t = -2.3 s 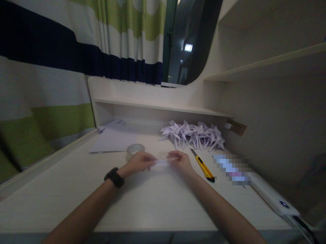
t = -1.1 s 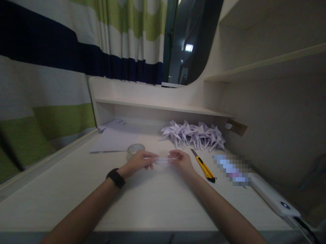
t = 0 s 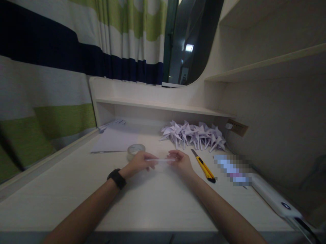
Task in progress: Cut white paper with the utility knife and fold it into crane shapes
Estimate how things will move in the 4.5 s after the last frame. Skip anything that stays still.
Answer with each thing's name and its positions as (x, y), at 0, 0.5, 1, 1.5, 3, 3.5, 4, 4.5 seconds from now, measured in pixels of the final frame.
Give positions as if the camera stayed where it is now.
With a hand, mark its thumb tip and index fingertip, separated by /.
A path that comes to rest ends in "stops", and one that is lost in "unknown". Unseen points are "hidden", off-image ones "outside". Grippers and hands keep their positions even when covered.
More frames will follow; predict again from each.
narrow folded white paper strip: (161, 160) (161, 161) (162, 162) (162, 162) (161, 169) stops
left hand: (159, 162)/(158, 163) (159, 163)/(159, 163) (160, 162)/(160, 164) (160, 162)/(159, 165) (161, 169)/(160, 172) (161, 171)/(160, 174) (161, 170)/(160, 174) (161, 168)/(159, 173)
right hand: (167, 163)/(170, 153) (167, 162)/(170, 152) (167, 162)/(170, 153) (167, 163)/(170, 152) (166, 170)/(159, 159) (165, 171)/(158, 162) stops

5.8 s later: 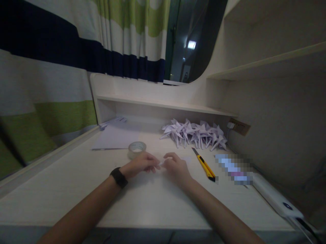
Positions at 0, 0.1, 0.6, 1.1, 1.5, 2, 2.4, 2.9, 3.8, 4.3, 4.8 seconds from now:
narrow folded white paper strip: (161, 164) (161, 164) (161, 163) (161, 164) (161, 164) (161, 165) (161, 163) (162, 158) (165, 161) (160, 161) (163, 156)
left hand: (161, 162)/(160, 168) (162, 163)/(160, 168) (162, 163)/(160, 167) (161, 166)/(160, 166) (161, 163)/(160, 167) (161, 166)/(161, 165) (158, 163)/(156, 166) (155, 157)/(157, 157) (162, 161)/(168, 158) (165, 161)/(168, 160) (164, 158)/(165, 163)
right hand: (167, 165)/(165, 167) (167, 166)/(164, 168) (165, 165)/(162, 165) (164, 167)/(161, 167) (165, 166)/(161, 165) (165, 168)/(163, 168) (166, 166)/(166, 168) (167, 161)/(165, 159) (164, 162)/(164, 161) (164, 157)/(163, 158) (160, 153)/(163, 154)

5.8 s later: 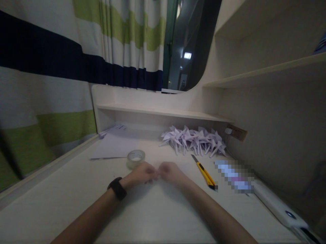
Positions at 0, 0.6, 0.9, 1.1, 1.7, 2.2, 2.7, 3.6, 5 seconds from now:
narrow folded white paper strip: (157, 174) (155, 177) (155, 178) (156, 177) (155, 188) (148, 184) (153, 183) (153, 177) (155, 178)
left hand: (159, 176)/(158, 180) (153, 178)/(153, 182) (152, 177)/(154, 180) (152, 177)/(154, 180) (149, 184)/(152, 190) (142, 180)/(143, 185) (149, 182)/(150, 185) (151, 177)/(150, 180) (155, 179)/(151, 183)
right hand: (159, 173)/(159, 175) (158, 180)/(158, 181) (161, 181)/(159, 183) (160, 180)/(159, 182) (160, 189)/(158, 193) (163, 185)/(160, 188) (154, 186)/(157, 189) (155, 180)/(155, 181) (159, 182)/(159, 186)

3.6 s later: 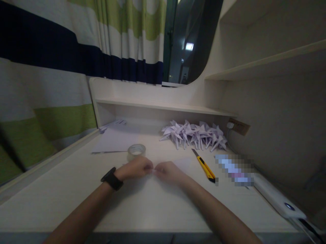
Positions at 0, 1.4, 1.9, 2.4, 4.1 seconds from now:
left hand: (151, 170)/(151, 173) (156, 172)/(152, 176) (151, 175)/(152, 179) (156, 176)/(152, 181) (159, 178)/(161, 180)
right hand: (156, 173)/(156, 174) (160, 175)/(160, 178) (160, 177)/(159, 181) (159, 178)/(159, 179) outside

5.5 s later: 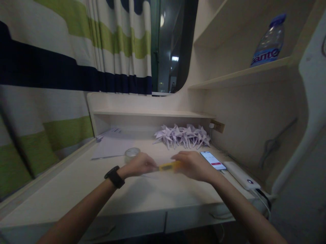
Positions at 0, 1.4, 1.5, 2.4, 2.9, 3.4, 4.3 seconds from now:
yellow utility knife: (171, 166) (181, 164) stops
left hand: (157, 169)/(157, 171) (154, 180)/(156, 181) (154, 181)/(156, 182) (153, 183)/(157, 182) (151, 181)/(155, 179) (151, 176)/(152, 179) (155, 176)/(152, 179)
right hand: (175, 169)/(172, 161) (168, 169)/(170, 167) (168, 170)/(169, 168) (167, 171)/(168, 168) stops

